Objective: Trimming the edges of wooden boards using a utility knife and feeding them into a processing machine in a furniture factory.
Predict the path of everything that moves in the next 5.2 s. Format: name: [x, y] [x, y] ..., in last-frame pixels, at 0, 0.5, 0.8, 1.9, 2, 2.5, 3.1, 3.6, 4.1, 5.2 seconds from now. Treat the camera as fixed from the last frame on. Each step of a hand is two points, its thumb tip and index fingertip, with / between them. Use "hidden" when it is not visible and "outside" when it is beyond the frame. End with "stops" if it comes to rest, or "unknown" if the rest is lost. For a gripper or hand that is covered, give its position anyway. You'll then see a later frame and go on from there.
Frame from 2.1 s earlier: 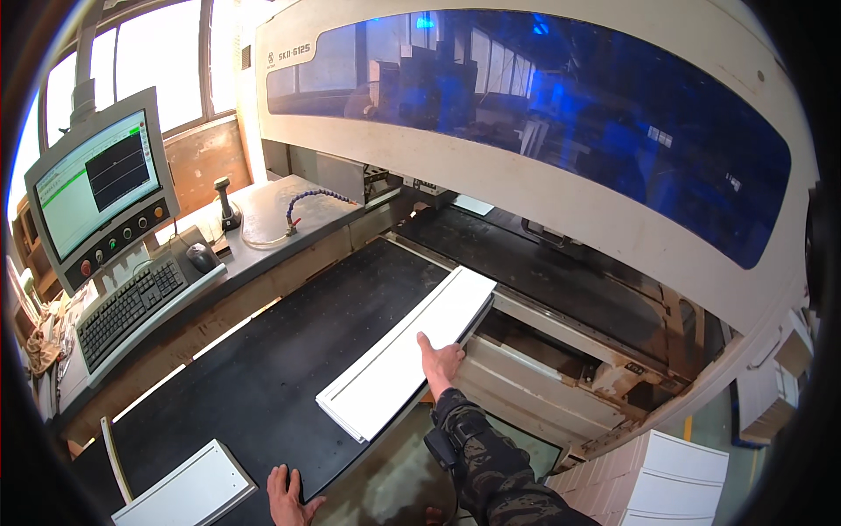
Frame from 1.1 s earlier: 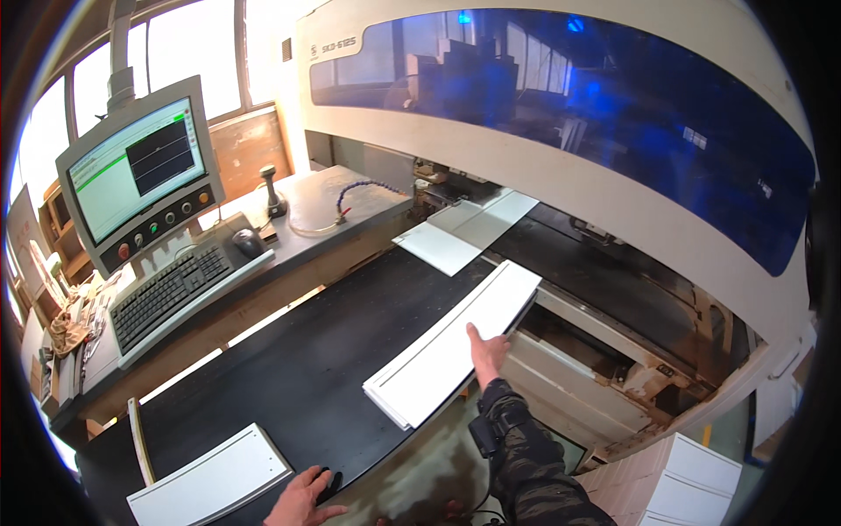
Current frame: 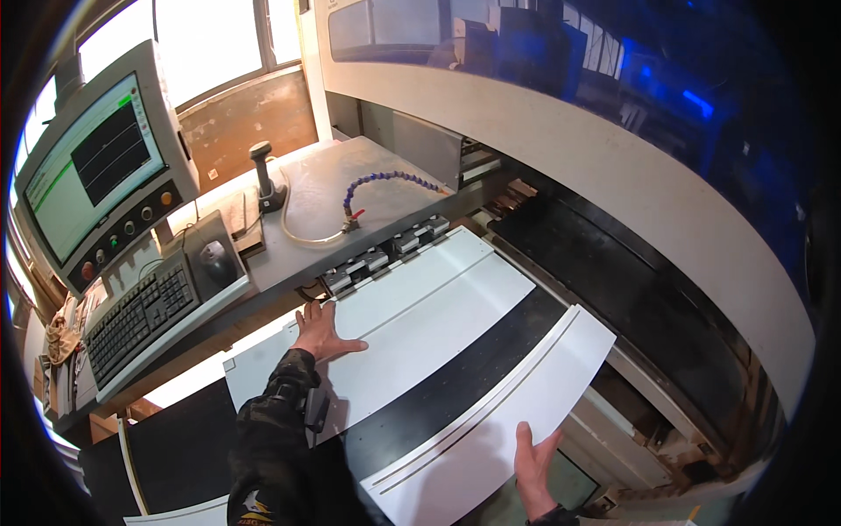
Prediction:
long white grooved board: [407, 283] [352, 322] [216, 465] [204, 516] [204, 516] [204, 516] [204, 516] [204, 516] [204, 516] [196, 511]
long white grooved board: [499, 414] [496, 430] [489, 441] [487, 355] [483, 328] [429, 285] [417, 276] [414, 277] [406, 285] [508, 262]
left hand: [363, 349]/[329, 304] [324, 372]/[292, 324] [179, 518]/[146, 464] [376, 428]/[372, 400] [397, 409]/[392, 385] [455, 356]/[449, 335] [450, 358]/[447, 336] [452, 358]/[447, 335] [451, 367]/[437, 354] unknown
right hand: [524, 429]/[552, 412] [532, 419]/[551, 408] [536, 417]/[546, 405] [541, 332]/[540, 335] [526, 310]/[526, 312] [451, 283]/[451, 290] [453, 267]/[454, 282] [453, 268]/[455, 281] [455, 268]/[461, 280] [232, 503]/[231, 495]

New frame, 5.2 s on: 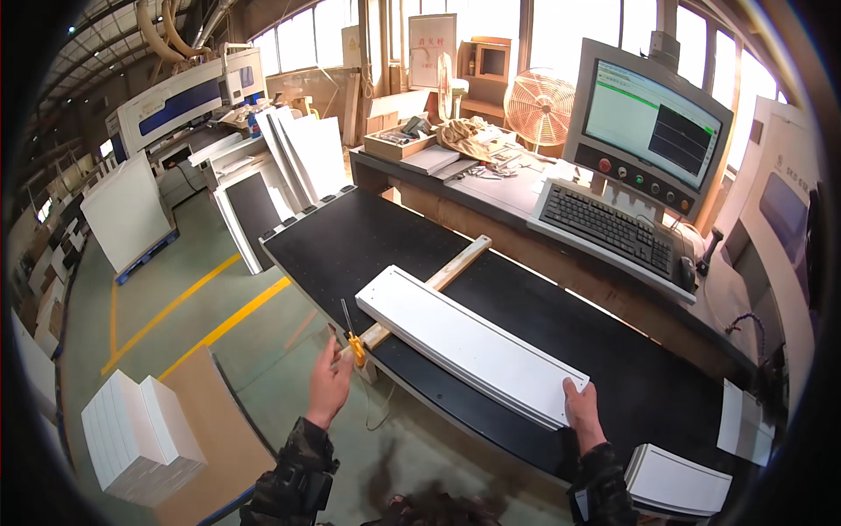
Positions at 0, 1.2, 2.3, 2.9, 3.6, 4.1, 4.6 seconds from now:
yellow air blow gun: [356, 347] [412, 355] [567, 421] [513, 450] [395, 377] [358, 352] [357, 353]
left hand: [348, 354]/[334, 336] [412, 328]/[418, 312] [417, 357]/[430, 342] [416, 359]/[428, 342] [361, 363]/[366, 365] [321, 389]/[327, 392] [337, 436]/[334, 441]
right hand: [567, 381]/[566, 376] [386, 342]/[401, 319] [559, 420]/[554, 419] [497, 455]/[510, 447] [362, 360]/[377, 352] [348, 365]/[362, 362] unknown

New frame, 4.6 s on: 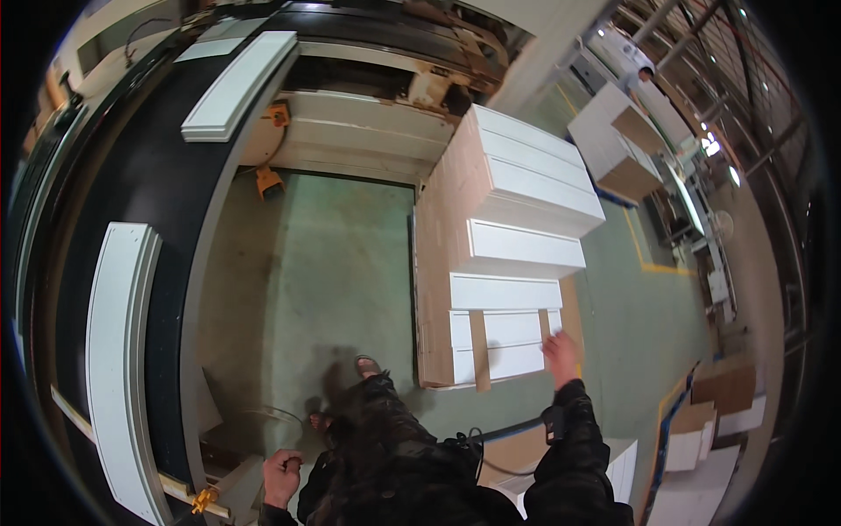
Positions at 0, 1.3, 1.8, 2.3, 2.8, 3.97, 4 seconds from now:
long white grooved board: [506, 292] [501, 283] [513, 288] [530, 285] [516, 251] [522, 245] [521, 245]
left hand: [293, 460]/[300, 459] [455, 292]/[446, 295] [479, 299]/[471, 305] [475, 302]/[466, 299] [460, 276]/[449, 277] [478, 243]/[464, 247] [479, 243]/[464, 247]
right hand: [557, 331]/[554, 333] [499, 299]/[490, 305] [518, 298]/[511, 300] [533, 301]/[523, 297] [518, 270]/[509, 271] [580, 255]/[571, 258] [581, 255]/[572, 258]

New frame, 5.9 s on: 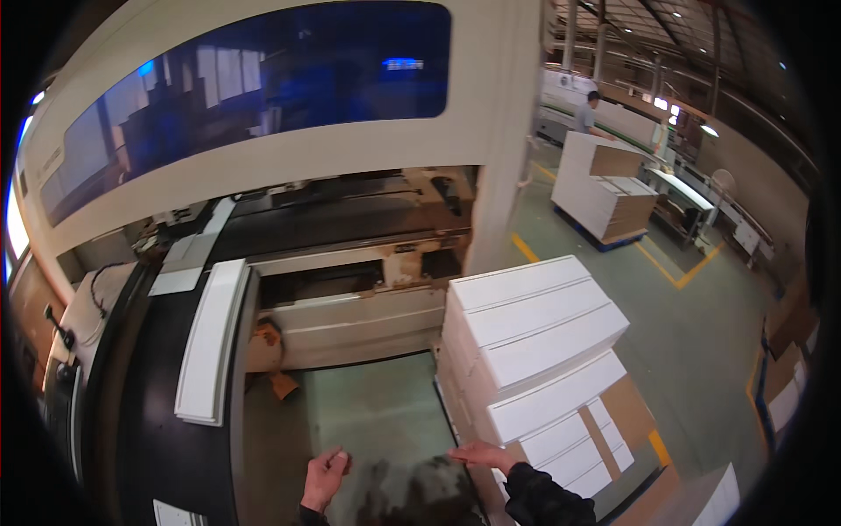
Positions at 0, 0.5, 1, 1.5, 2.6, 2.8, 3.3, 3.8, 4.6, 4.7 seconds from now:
left hand: [340, 460]/[343, 460] [206, 460]/[197, 456] [199, 460]/[191, 459] [197, 467]/[191, 465] [189, 459]/[187, 458] stops
right hand: [445, 450]/[455, 462] [326, 385]/[330, 377] [216, 322]/[233, 321] [195, 323]/[223, 320] [199, 327]/[223, 322] [202, 326]/[222, 322] [205, 323]/[225, 324] [200, 325]/[226, 320] stops

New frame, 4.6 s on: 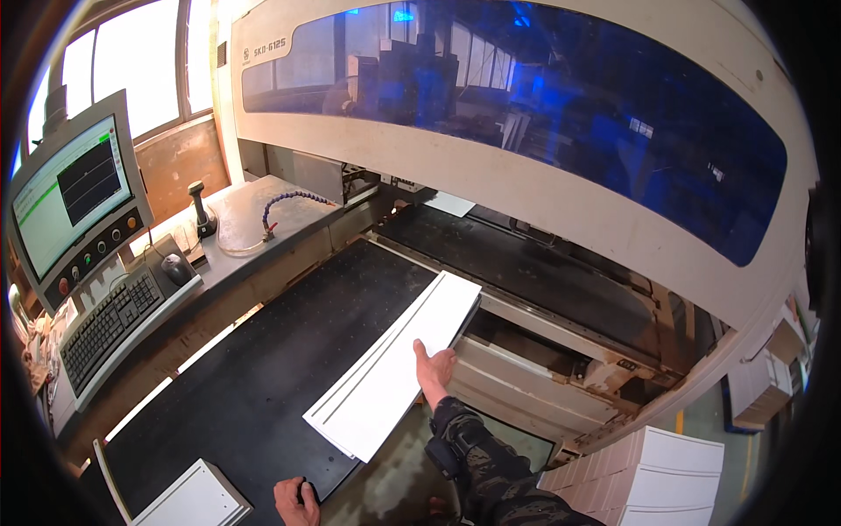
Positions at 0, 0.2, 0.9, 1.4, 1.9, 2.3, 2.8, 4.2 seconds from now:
long white grooved board: [394, 363] [392, 364] [397, 364] [399, 362] [415, 366] [428, 363] [433, 361] outside
left hand: [310, 486]/[305, 480] [309, 486]/[304, 481] [309, 486]/[305, 481] [311, 487]/[307, 481] [314, 493]/[307, 487] [318, 490]/[310, 484] [316, 490]/[310, 486] outside
right hand: [415, 343]/[446, 353] [414, 343]/[443, 354] [415, 343]/[445, 353] [415, 343]/[446, 353] [411, 343]/[445, 354] [416, 342]/[443, 355] [416, 342]/[443, 354] outside

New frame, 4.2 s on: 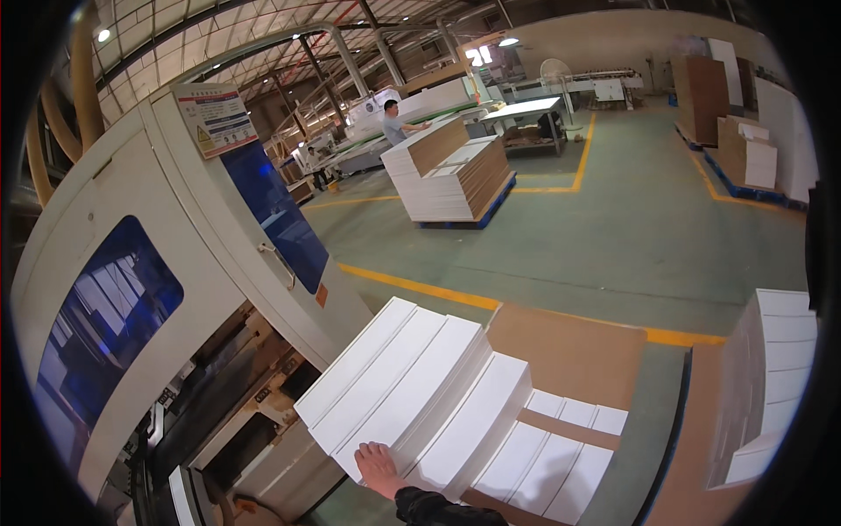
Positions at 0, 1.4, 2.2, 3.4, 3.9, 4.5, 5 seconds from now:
left hand: outside [379, 452]/[376, 446] outside outside unknown

